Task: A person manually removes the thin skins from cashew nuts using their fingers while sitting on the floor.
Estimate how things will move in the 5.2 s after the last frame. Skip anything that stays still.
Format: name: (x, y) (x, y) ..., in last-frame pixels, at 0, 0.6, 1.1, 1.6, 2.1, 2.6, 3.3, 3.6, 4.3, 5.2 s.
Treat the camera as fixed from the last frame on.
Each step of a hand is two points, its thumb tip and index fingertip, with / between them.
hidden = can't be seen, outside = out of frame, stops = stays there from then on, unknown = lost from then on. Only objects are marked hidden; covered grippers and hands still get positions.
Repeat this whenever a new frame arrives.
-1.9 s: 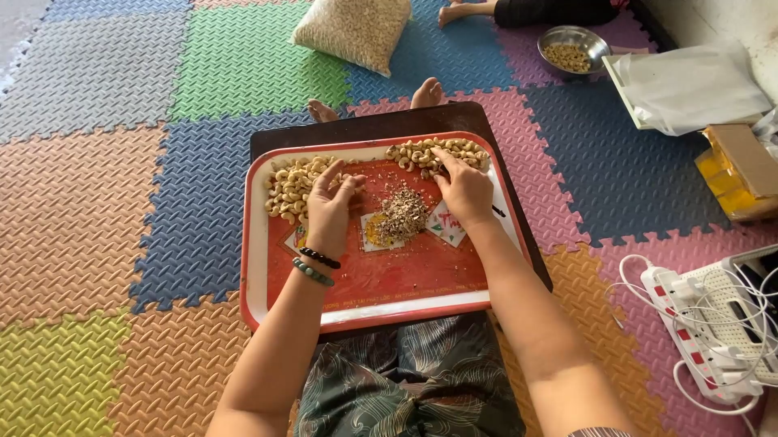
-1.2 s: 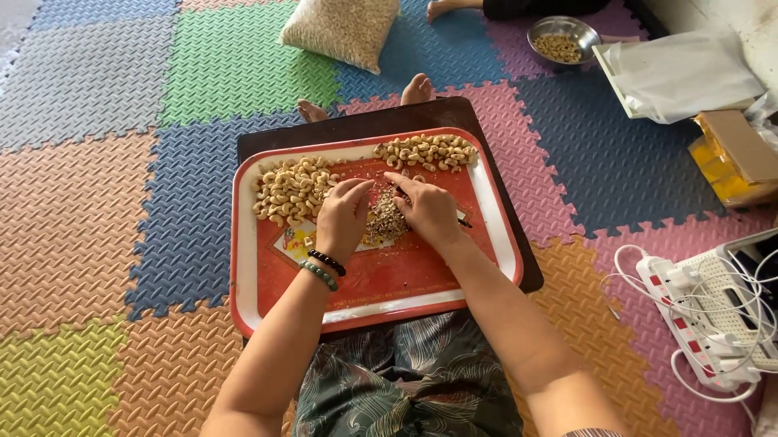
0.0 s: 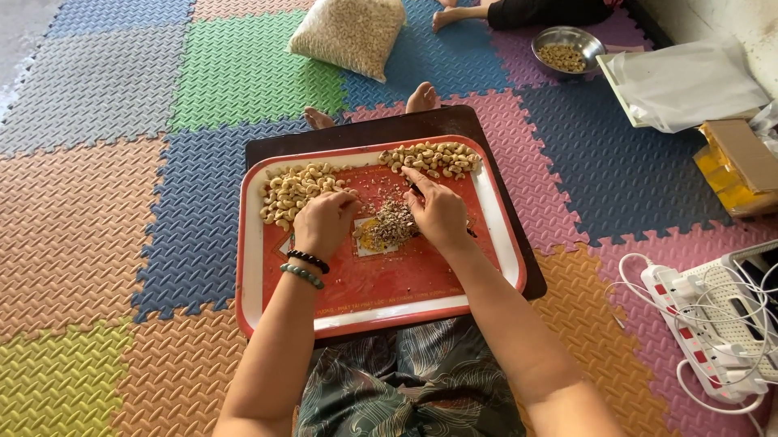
small black peeling knife: (417, 192) (409, 210) (406, 212) (406, 214) (402, 211) (400, 210) (402, 211) (454, 233) (459, 231) (405, 213)
cashew nut: (405, 174) (377, 192) stops
left hand: (360, 204)/(354, 202) (368, 201)/(369, 187) (368, 204)/(369, 186) (369, 205)/(371, 188) (369, 202)/(370, 184) (368, 201)/(369, 186) (371, 200)/(369, 185) (371, 199)/(370, 188) (371, 194)/(375, 190) (364, 190)/(369, 184)
right hand: (409, 196)/(407, 169) (385, 205)/(377, 187) (383, 208)/(379, 190) (380, 209)/(378, 192) (381, 205)/(376, 187) (379, 206)/(373, 188) (378, 205)/(374, 184) (383, 203)/(374, 189) (394, 204)/(379, 189) (379, 206)/(371, 193)

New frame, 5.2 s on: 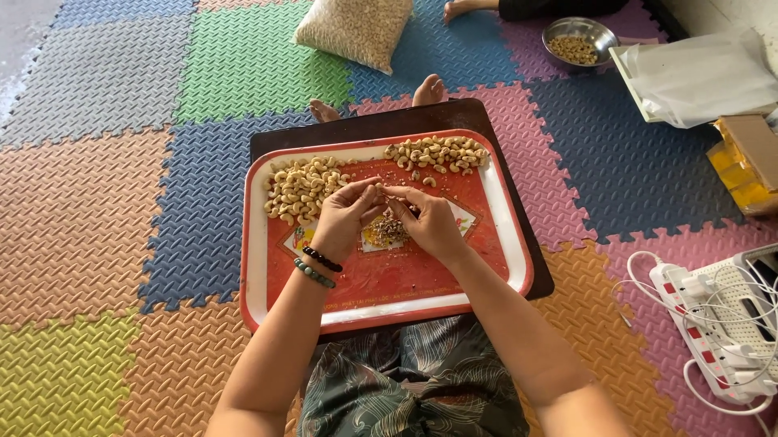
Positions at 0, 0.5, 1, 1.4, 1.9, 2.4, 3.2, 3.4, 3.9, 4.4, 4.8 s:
small black peeling knife: (412, 210) (412, 207) (412, 206) (465, 229) (412, 208) (417, 205) (466, 233) (440, 188) (491, 218) (412, 203) (413, 206)
cashew nut: hidden hidden hidden hidden hidden hidden hidden hidden (427, 176) (390, 189) (380, 180)
left hand: (371, 187)/(376, 180) (376, 192)/(379, 178) (375, 191)/(381, 178) (376, 194)/(381, 183) (378, 195)/(379, 182) (384, 195)/(380, 180) (385, 198)/(380, 182) (376, 188)/(371, 177) (377, 193)/(378, 180) (381, 198)/(383, 179) (374, 188)/(374, 172)
right hand: (386, 203)/(378, 189) (389, 200)/(385, 181) (387, 198)/(383, 179) (391, 200)/(388, 188) (388, 202)/(382, 181) (395, 190)/(388, 179) (393, 193)/(385, 185) (421, 171)/(413, 159) (428, 184)/(422, 155) (388, 199)/(386, 161) (390, 196)/(385, 175)

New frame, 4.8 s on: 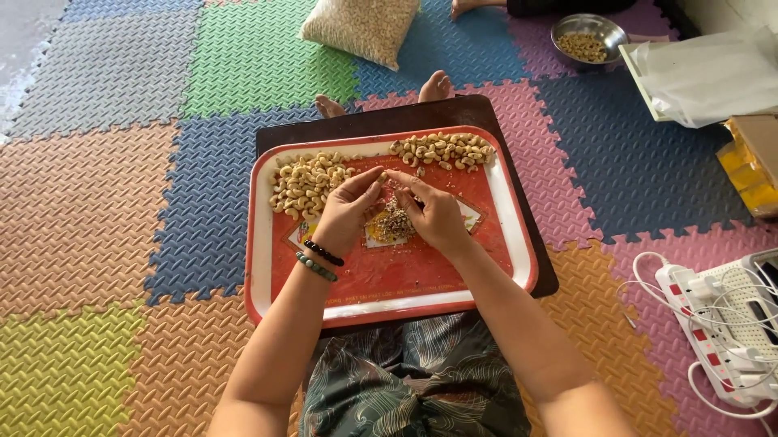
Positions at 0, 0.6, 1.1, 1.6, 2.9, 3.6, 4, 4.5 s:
small black peeling knife: (417, 203) (416, 202) (417, 201) (418, 202) (419, 202) (475, 220) (421, 201) (432, 190)
left hand: (378, 184)/(378, 168) (383, 185)/(382, 171) (386, 188)/(382, 173) (386, 190)/(382, 171) (382, 186)/(382, 176) (381, 182)/(385, 178) (395, 193)/(384, 173) (389, 194)/(381, 173)
right hand: (394, 192)/(389, 170) (391, 191)/(385, 170) (395, 193)/(389, 172) (393, 196)/(389, 175) (395, 193)/(388, 171) (409, 190)/(391, 171) (395, 191)/(387, 173) (410, 180)/(403, 161)

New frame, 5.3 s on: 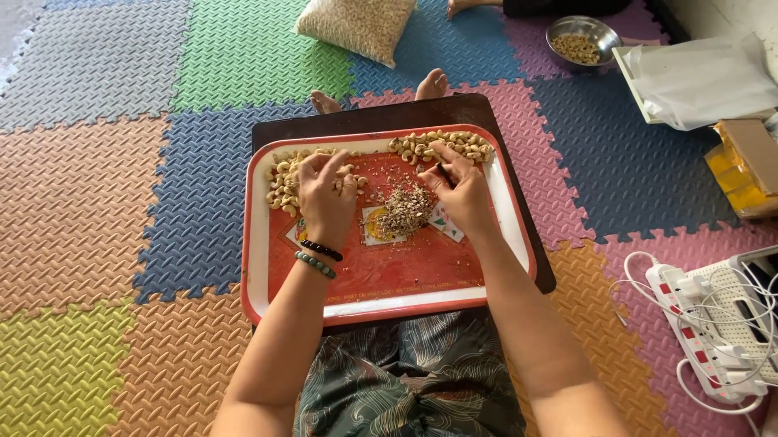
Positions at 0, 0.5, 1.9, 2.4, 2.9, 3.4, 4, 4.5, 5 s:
small black peeling knife: (444, 174) (421, 190) (413, 201) (414, 202) (465, 226) (415, 202) stops
cashew nut: (424, 174) (399, 185) (382, 184) stops
left hand: (350, 173)/(345, 149) (391, 191)/(396, 180) (376, 187)/(376, 174) (379, 189)/(375, 171) (378, 191)/(377, 175) (381, 188)/(379, 173) (372, 183)/(380, 172) (380, 190)/(380, 174) (382, 190)/(381, 177)
right hand: (420, 180)/(432, 146) (400, 187)/(405, 158) (389, 194)/(381, 184) (390, 194)/(382, 180) (393, 193)/(386, 184) stops

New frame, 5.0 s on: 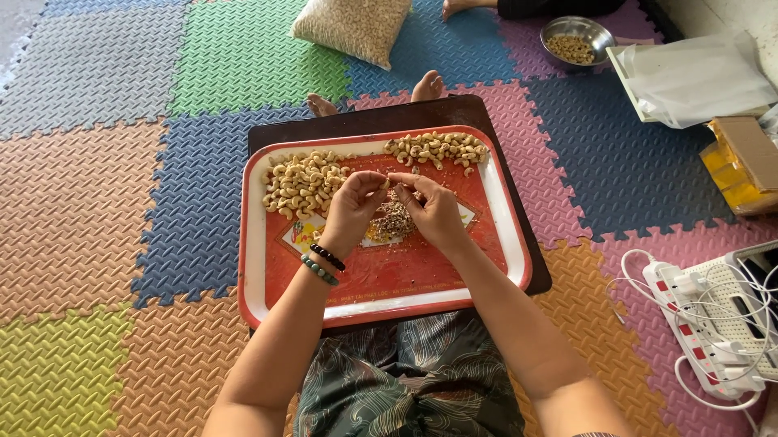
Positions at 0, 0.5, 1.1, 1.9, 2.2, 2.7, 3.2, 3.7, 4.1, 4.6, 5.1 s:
small black peeling knife: (419, 198) (424, 195) (418, 201) (416, 202) (461, 232) (450, 217) (440, 202) (429, 187) (428, 183) (416, 188) (424, 187)
cashew nut: (387, 182) (392, 180) (386, 179) (385, 180) (384, 179) (359, 164) hidden hidden hidden hidden hidden
cashew nut: hidden hidden hidden hidden hidden hidden (470, 169) (405, 183) (399, 183) stops
left hand: (383, 190)/(382, 177) (382, 189)/(382, 181) (384, 183)/(378, 174) (383, 184)/(385, 172) (383, 185)/(384, 174) (358, 172)/(354, 161) (369, 184)/(374, 172) (397, 195)/(398, 176) (392, 192)/(395, 180) (392, 193)/(395, 190) (396, 195)/(398, 189)
right hand: (394, 188)/(387, 180) (399, 184)/(394, 178) (396, 188)/(391, 179) (390, 189)/(384, 173) (392, 190)/(385, 175) (469, 150)/(479, 124) (469, 175)/(473, 145) (406, 184)/(416, 149) (399, 193)/(416, 148) (394, 192)/(398, 155) (397, 194)/(403, 152)

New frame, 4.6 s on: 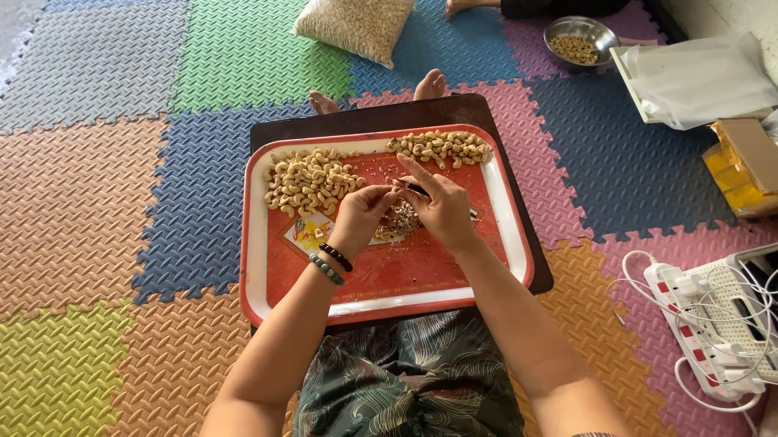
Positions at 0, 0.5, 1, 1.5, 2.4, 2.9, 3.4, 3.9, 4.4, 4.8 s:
left hand: (392, 193)/(395, 190) (396, 195)/(399, 190) (388, 195)/(391, 180) (393, 193)/(394, 184) (385, 186)/(384, 175) stops
right hand: (394, 192)/(399, 156) (397, 194)/(403, 152) (399, 192)/(405, 153) (402, 190)/(410, 150) (395, 190)/(388, 182) (391, 189)/(386, 184) (397, 187)/(391, 180) (390, 191)/(386, 182) (401, 184)/(396, 171) (394, 189)/(389, 172)

